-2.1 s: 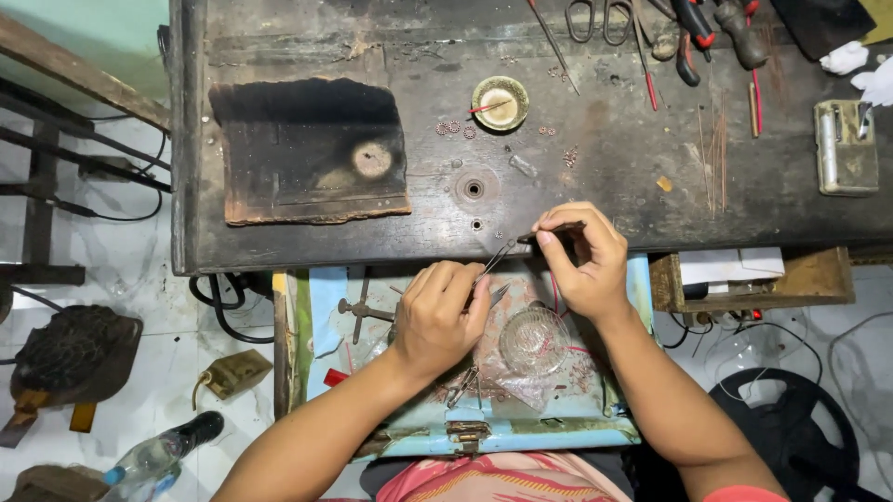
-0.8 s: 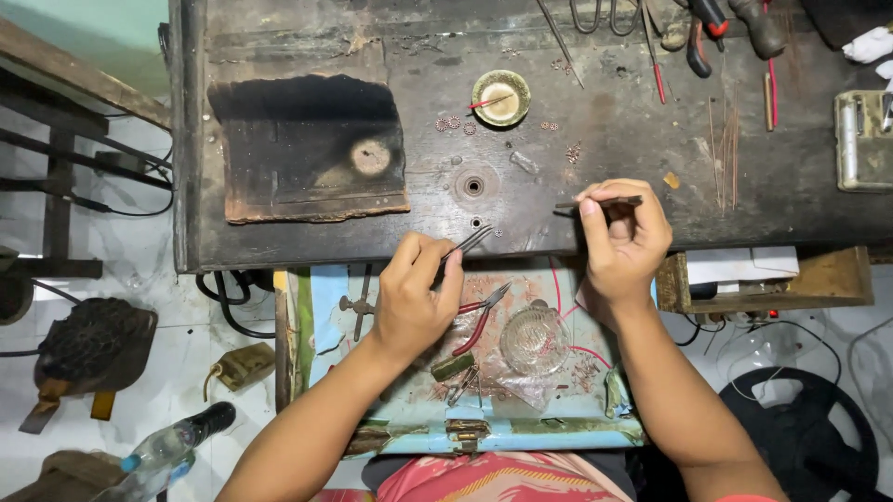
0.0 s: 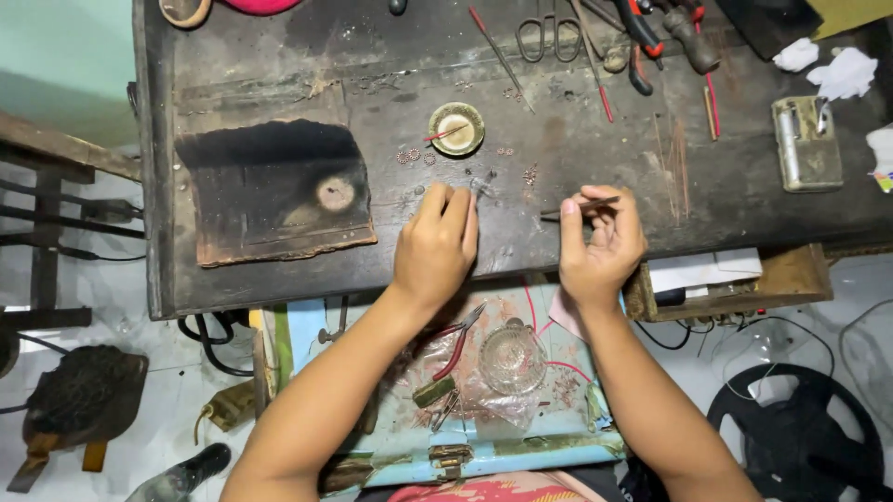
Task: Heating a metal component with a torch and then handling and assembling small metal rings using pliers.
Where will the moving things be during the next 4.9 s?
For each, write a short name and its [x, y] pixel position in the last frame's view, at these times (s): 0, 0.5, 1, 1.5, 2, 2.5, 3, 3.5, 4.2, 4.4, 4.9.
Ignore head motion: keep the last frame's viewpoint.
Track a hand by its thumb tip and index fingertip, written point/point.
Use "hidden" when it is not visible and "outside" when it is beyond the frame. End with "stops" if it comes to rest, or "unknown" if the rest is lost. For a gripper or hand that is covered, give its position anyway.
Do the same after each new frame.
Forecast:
metal tweezers: [472, 192] [461, 181] [440, 284] [436, 294] [411, 349] [399, 337] [405, 351] [409, 347] stops
thin dark metal rod: [580, 208] [579, 212] [577, 218] [571, 212] [556, 221] stops
left hand: [468, 202]/[465, 205] [457, 196]/[453, 196] [439, 291]/[441, 288] [436, 309]/[441, 304] [408, 372]/[410, 357] [395, 362]/[396, 347] [401, 371]/[401, 356] [403, 370]/[403, 353] stops
right hand: [572, 199]/[585, 193] [574, 200]/[590, 188] [574, 213]/[609, 185] [571, 216]/[592, 193] [493, 365]/[515, 300] [501, 335]/[495, 280] [465, 348]/[485, 301] [467, 347]/[484, 308] [465, 334]/[478, 308] [460, 346]/[495, 287] [461, 328]/[478, 297]

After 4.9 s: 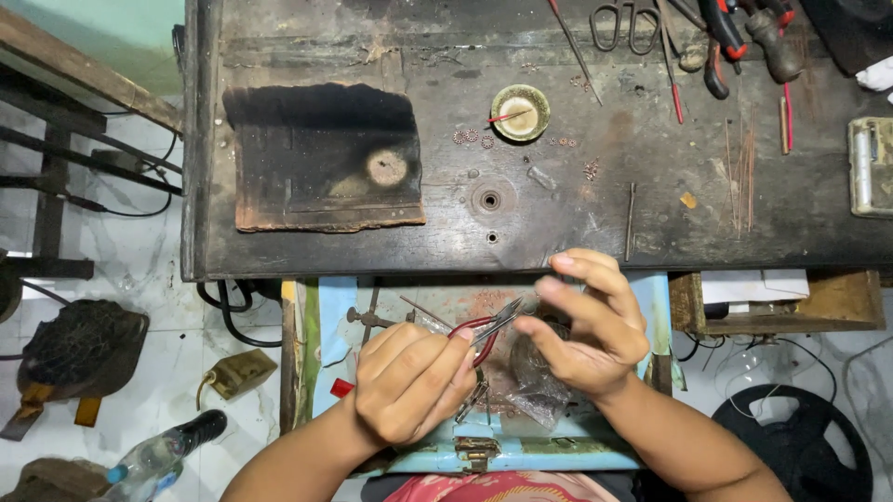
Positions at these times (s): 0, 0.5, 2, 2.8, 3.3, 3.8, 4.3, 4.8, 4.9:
metal tweezers: [484, 335] hidden [489, 294] [445, 240] stops
red-handled pliers: [487, 323] [487, 323] [487, 323] [505, 317] [506, 311] [502, 306] [511, 325] stops
small wire ring: hidden hidden hidden hidden [538, 287] [545, 297] [548, 311] [525, 314] [522, 311]
left hand: [468, 365]/[466, 341] [469, 329]/[466, 315] [476, 318]/[477, 308] [500, 352]/[490, 324] [503, 330]/[502, 340] [509, 327]/[527, 306] [516, 331]/[531, 329] [513, 330]/[528, 323] [512, 326]/[526, 321]
right hand: [520, 324]/[543, 294] [559, 316]/[585, 259] [527, 278]/[524, 262] [528, 285]/[533, 274] [536, 299]/[549, 264] [544, 302]/[555, 285] [544, 315]/[560, 287] [538, 312]/[554, 295] [533, 309]/[550, 294]

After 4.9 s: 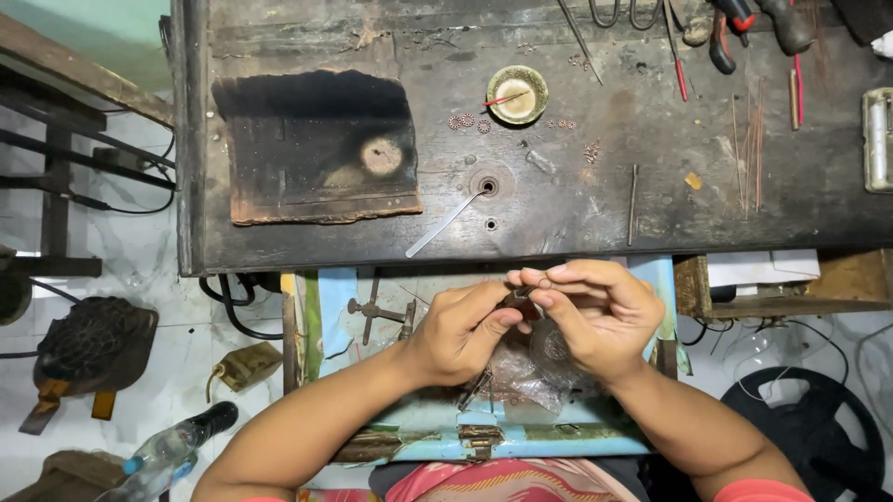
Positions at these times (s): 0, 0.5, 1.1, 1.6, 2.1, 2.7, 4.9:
red-handled pliers: [513, 300] [509, 294] [506, 298] [505, 307] [504, 312] [502, 314] [489, 285]
left hand: [514, 309]/[529, 303] [511, 300]/[529, 295] [507, 298]/[518, 312] [505, 310]/[507, 332] [504, 315]/[505, 335] [504, 316]/[502, 337] [494, 287]/[506, 302]
right hand: [535, 290]/[553, 275] [530, 285]/[546, 265] [528, 289]/[544, 272] [527, 303]/[541, 281] [523, 310]/[533, 302] [521, 315]/[529, 310] unknown

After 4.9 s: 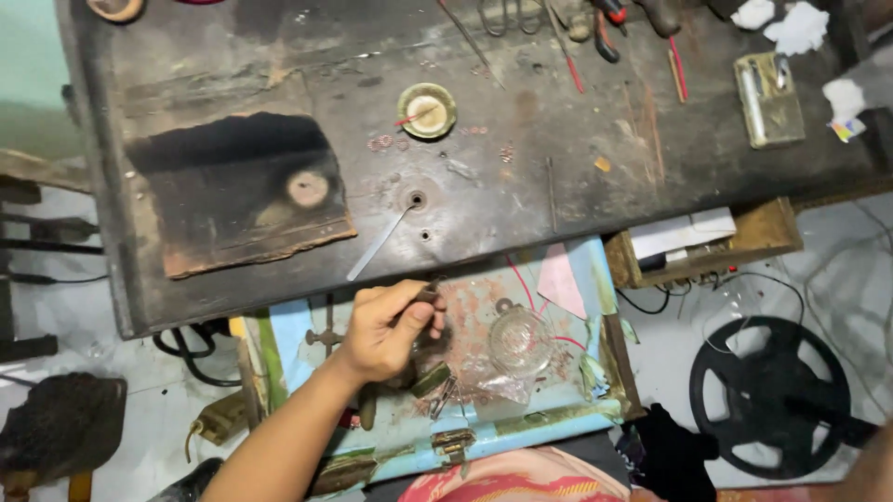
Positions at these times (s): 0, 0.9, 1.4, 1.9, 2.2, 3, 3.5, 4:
red-handled pliers: [424, 297] [422, 324] [434, 331] stops
left hand: [427, 298]/[445, 310] [424, 324]/[436, 339] [431, 334]/[442, 344] [433, 332]/[445, 340] [432, 332]/[444, 340] [432, 337]/[436, 352] stops

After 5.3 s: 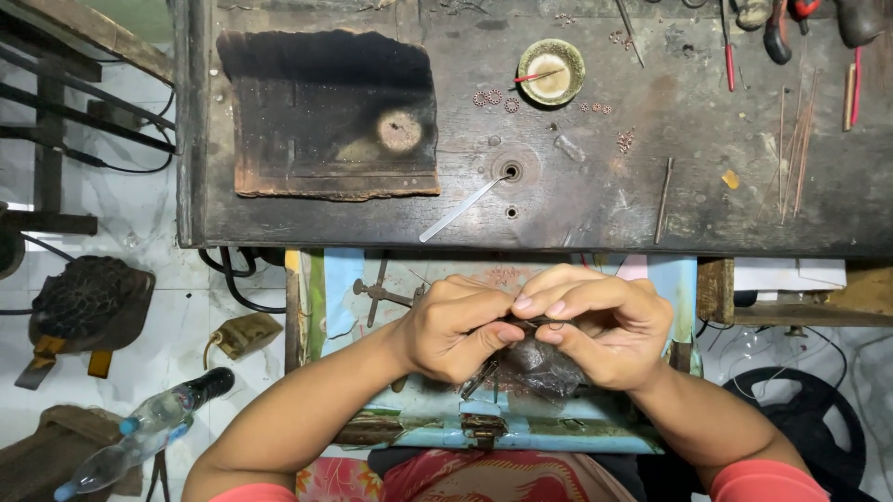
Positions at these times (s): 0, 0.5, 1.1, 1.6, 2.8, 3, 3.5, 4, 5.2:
red-handled pliers: [519, 323] [520, 323] [521, 318] [519, 317] [492, 308] [490, 307] [490, 309] [511, 304] [515, 360]
small wire ring: [554, 325] hidden hidden hidden [541, 292] [541, 294] [540, 300] [554, 308] [533, 366]
left hand: [514, 323]/[512, 335] [517, 322]/[518, 339] [514, 318]/[517, 330] [514, 319]/[515, 331] [490, 297]/[515, 333] [495, 295]/[520, 333] [489, 303]/[514, 325] [517, 311]/[535, 293] [514, 335]/[512, 316]
right hand: [537, 330]/[551, 316] [540, 328]/[552, 315] [541, 324]/[554, 304] [542, 322]/[554, 309] [531, 304]/[552, 288] [532, 306]/[553, 287] [531, 310]/[546, 286] [548, 315]/[561, 303] [521, 369]/[530, 356]

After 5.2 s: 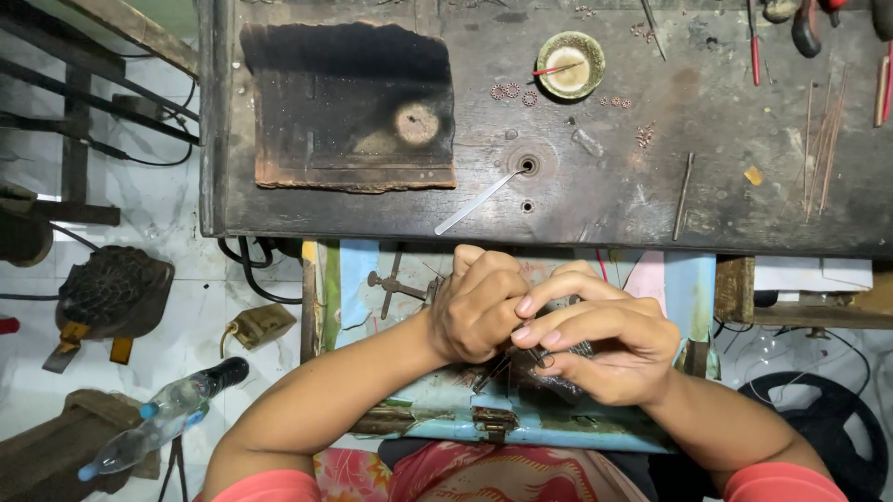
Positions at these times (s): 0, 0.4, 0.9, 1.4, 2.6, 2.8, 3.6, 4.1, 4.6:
red-handled pliers: [527, 354] [527, 353] [527, 357] [531, 357] [527, 354] [529, 348] [532, 336] stops
small wire ring: [546, 360] [546, 357] [549, 361] [552, 361] [547, 360] [552, 353] [552, 337] [550, 337] hidden
left hand: [526, 329]/[524, 311] [539, 321]/[530, 306] [532, 332]/[524, 316] [540, 329]/[525, 317] [537, 330]/[521, 318] [537, 326]/[530, 311] [533, 339]/[543, 333] stops
right hand: [533, 363]/[543, 350] [536, 363]/[539, 354] [539, 364]/[542, 351] [543, 367]/[543, 357] [538, 364]/[541, 354] [544, 356]/[548, 346] [540, 343]/[556, 324] [539, 345]/[549, 332] [542, 342]/[556, 320]

